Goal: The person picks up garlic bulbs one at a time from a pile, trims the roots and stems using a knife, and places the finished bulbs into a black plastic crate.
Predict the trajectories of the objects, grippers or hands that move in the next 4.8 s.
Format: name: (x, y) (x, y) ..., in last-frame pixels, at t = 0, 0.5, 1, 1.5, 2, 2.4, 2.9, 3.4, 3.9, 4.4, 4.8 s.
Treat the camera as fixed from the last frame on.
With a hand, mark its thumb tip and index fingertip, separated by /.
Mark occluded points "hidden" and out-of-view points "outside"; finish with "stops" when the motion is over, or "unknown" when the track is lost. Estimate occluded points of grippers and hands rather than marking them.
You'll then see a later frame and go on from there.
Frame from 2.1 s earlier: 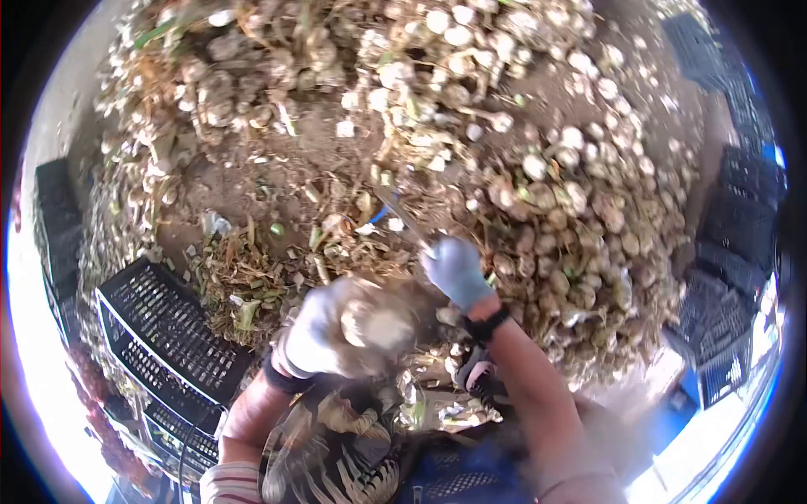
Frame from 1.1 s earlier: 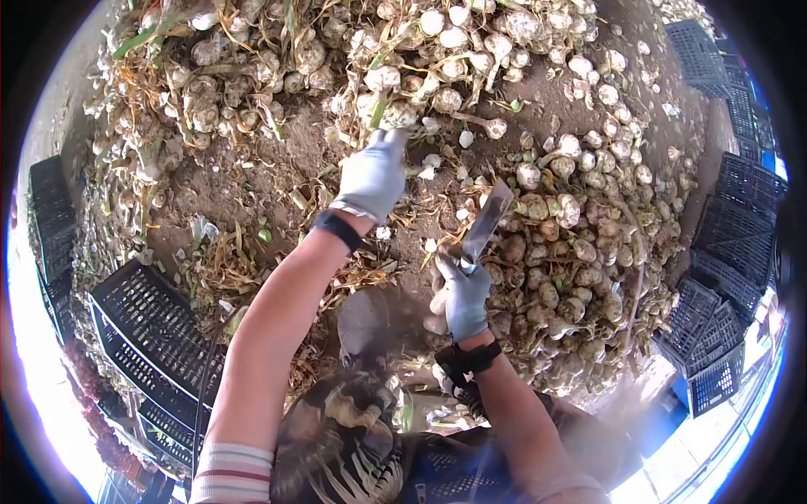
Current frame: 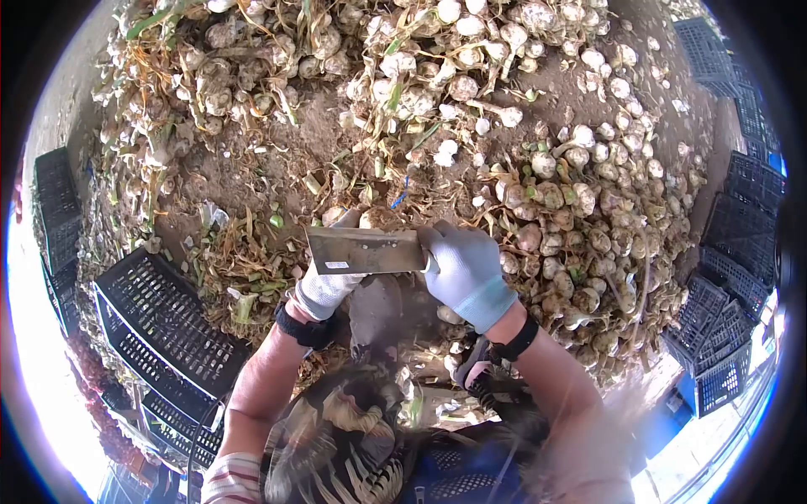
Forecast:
cleaver knife: (376, 251) (394, 212) (435, 177) (477, 143) (381, 218) (362, 241) (441, 195) (445, 237) (496, 136) (378, 221) (430, 187)
garlic bulb: hidden hidden hidden (404, 175) (376, 192) (369, 209) (376, 235) hidden hidden hidden hidden
garlic bulb: hidden hidden hidden (375, 116) (375, 116) (375, 116) (375, 116) (375, 116) (409, 152) (386, 195) (377, 235)
left hand: (370, 264)/(360, 209) (382, 271)/(393, 245) (498, 156)/(489, 96) (400, 202)/(400, 175) (383, 240)/(391, 221) (358, 250)/(353, 200) (383, 272)/(382, 221) (420, 265)/(440, 235) (396, 170)/(395, 137) (378, 219)/(378, 186) (391, 265)/(386, 213)
right hand: (427, 252)/(425, 247) (420, 250)/(416, 230) (447, 234)/(450, 228) (431, 188)/(430, 178) (430, 232)/(430, 222) (422, 247)/(417, 236) (455, 235)/(454, 226) (434, 251)/(435, 243) (448, 174)/(447, 174) (429, 225)/(428, 212) (452, 221)/(451, 214)

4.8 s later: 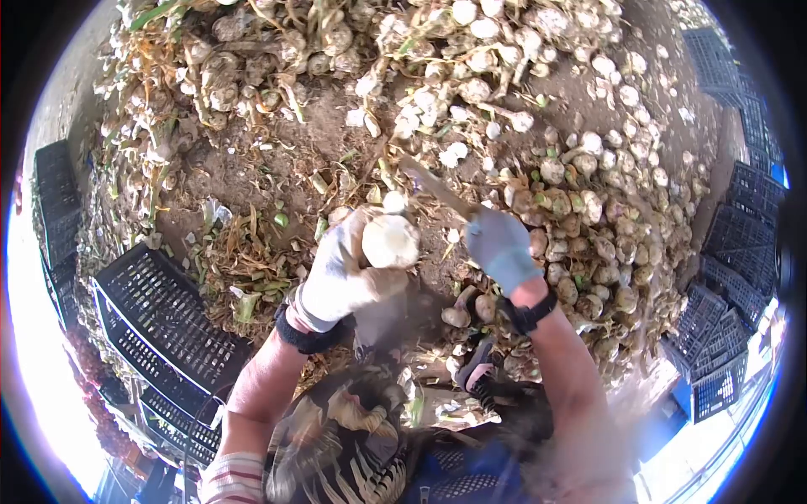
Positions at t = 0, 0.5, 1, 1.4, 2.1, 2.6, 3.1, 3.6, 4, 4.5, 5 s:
cleaver knife: (440, 190) (455, 201) (488, 171) (486, 160) (495, 157) (477, 174) (388, 261) (458, 202) (475, 200) (372, 285) (451, 205)
garlic bulb: hidden hidden hidden hidden (423, 206) (403, 238) (392, 234) (390, 234) (392, 245) (385, 246) (389, 259)
left hand: (403, 271)/(398, 218) (420, 249)/(432, 222) (368, 113)/(373, 96) (369, 119)/(397, 98) (418, 243)/(406, 177) (422, 267)/(421, 230) (377, 283)/(372, 227) (394, 256)/(400, 230) (396, 260)/(400, 243) (361, 289)/(363, 248) (386, 281)/(406, 258)
right hand: (461, 225)/(460, 218) (447, 244)/(450, 238) (458, 218)/(457, 210) (449, 207)/(446, 198) (449, 198)/(433, 187) (428, 233)/(422, 226) (436, 270)/(435, 262) (439, 257)/(440, 244) (429, 264)/(428, 252) (426, 282)/(428, 274) (446, 261)/(443, 250)

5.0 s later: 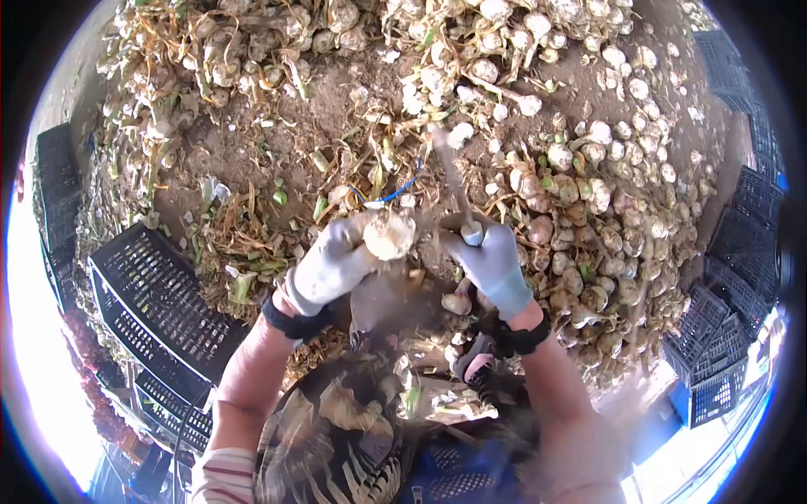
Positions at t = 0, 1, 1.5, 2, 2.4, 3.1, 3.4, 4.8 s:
cleaver knife: (455, 184) (417, 225) (503, 189) (497, 132) (397, 235) (433, 203) (447, 200) (503, 122)
garlic bulb: (438, 82) (438, 82) (443, 57) (421, 193) (399, 200) (395, 220) (386, 239) hidden
garlic bulb: hidden hidden hidden (426, 75) (426, 75) (426, 75) (426, 75) (417, 158)
left hand: (385, 259)/(407, 235) (320, 181)/(324, 172) (419, 95)/(444, 71) (432, 219)/(417, 169) (393, 252)/(370, 181) (406, 258)/(401, 205) (397, 278)/(398, 218) (437, 190)/(421, 141)
right hand: (448, 242)/(446, 231) (407, 274)/(417, 283) (463, 225)/(463, 225) (444, 186)/(446, 171) (452, 241)/(452, 233) (453, 240)/(451, 232) (473, 242)/(474, 238) (451, 167)/(449, 152)

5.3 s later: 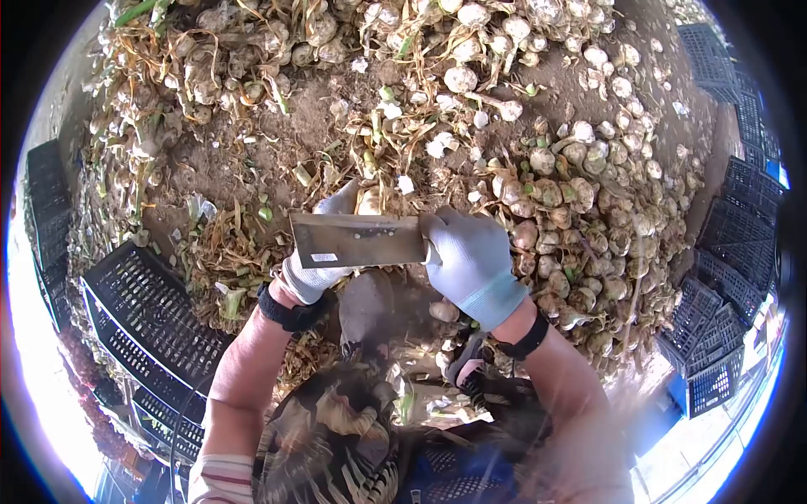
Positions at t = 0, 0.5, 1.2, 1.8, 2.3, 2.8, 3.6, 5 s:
cleaver knife: (368, 241) (440, 199) (458, 232) (531, 151) (378, 231) (413, 195) hidden (413, 192)
garlic bulb: (375, 204) (373, 238) hidden hidden hidden hidden hidden hidden
garlic bulb: (460, 79) (460, 79) (460, 79) (438, 162) (388, 197) (388, 250) hidden hidden
left hand: (370, 247)/(353, 179) (391, 275)/(377, 204) (501, 146)/(530, 120) (447, 180)/(425, 140) (390, 249)/(378, 203) (393, 295)/(398, 237) (489, 222)/(521, 198) (381, 269)/(383, 225)
right hand: (425, 242)/(426, 232) (462, 232)/(461, 224) (435, 230)/(436, 227) (466, 180)/(464, 163) (434, 239)/(434, 221) (456, 231)/(454, 229) (412, 255)/(410, 250) (453, 230)/(448, 221)

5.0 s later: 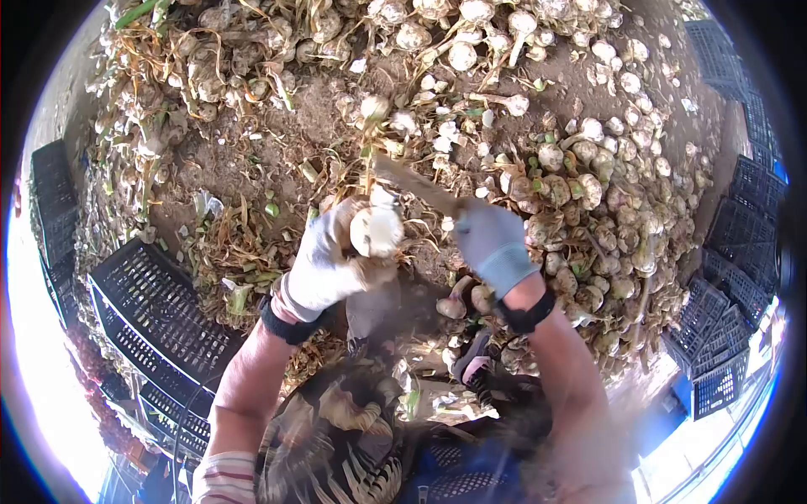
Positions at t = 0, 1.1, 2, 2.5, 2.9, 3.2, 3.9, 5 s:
cleaver knife: (420, 188) (483, 161) (489, 64) (515, 162) (561, 275) (536, 264) (577, 174) (450, 298)
small garlic bulb: (375, 108) (354, 124) (343, 162) (356, 170) (152, 317) hidden hidden hidden
small garlic bulb with stem: (517, 105) (517, 105) (484, 163) (457, 209) (489, 298) (469, 291) (514, 200) (371, 347)
left hand: (386, 266)/(388, 221) (359, 138)/(341, 128) (327, 189)/(327, 175) (343, 191)/(338, 179) (166, 368)/(160, 361) (164, 375)/(143, 371) (376, 249)/(379, 213) (379, 378)/(372, 328)
right hand: (460, 227)/(455, 218) (444, 204)/(445, 197) (499, 102)/(503, 99) (478, 195)/(465, 199) (514, 296)/(491, 304) (491, 288)/(476, 288) (542, 199)/(528, 186) (395, 357)/(394, 335)

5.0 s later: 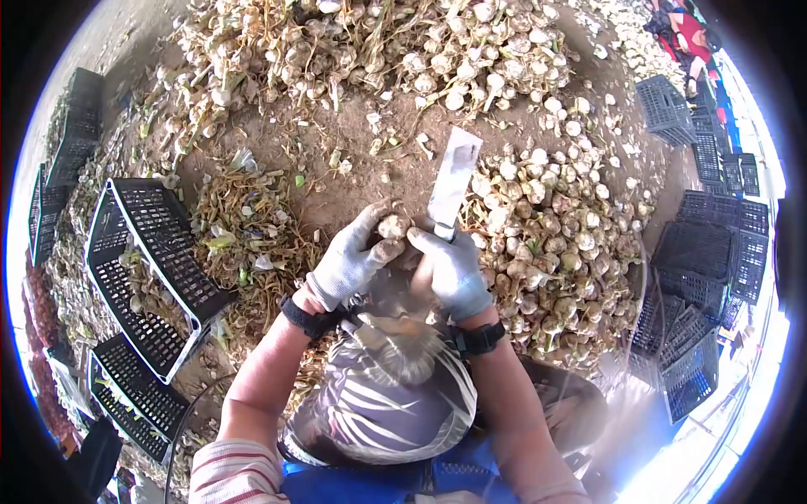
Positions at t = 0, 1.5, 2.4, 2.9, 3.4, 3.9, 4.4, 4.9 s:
cleaver knife: (451, 185) (400, 224) (441, 200) (442, 221) (430, 224) (403, 225) (437, 222) (462, 223)
black plastic crate: (154, 272) (148, 268) (132, 182) stops
left hand: (401, 242)/(397, 213) (166, 348)/(172, 344) (269, 164)/(255, 134) (273, 294)/(269, 283) (279, 344)/(279, 343) (295, 272)/(303, 254) (215, 242)/(208, 230) (218, 256)/(215, 237)
right hand: (412, 231)/(409, 225) (378, 267)/(378, 263) (416, 237)/(417, 235) (417, 251)/(414, 251) (407, 262)/(402, 262) (381, 263)/(381, 262) (413, 252)/(411, 252) (433, 255)/(431, 254)

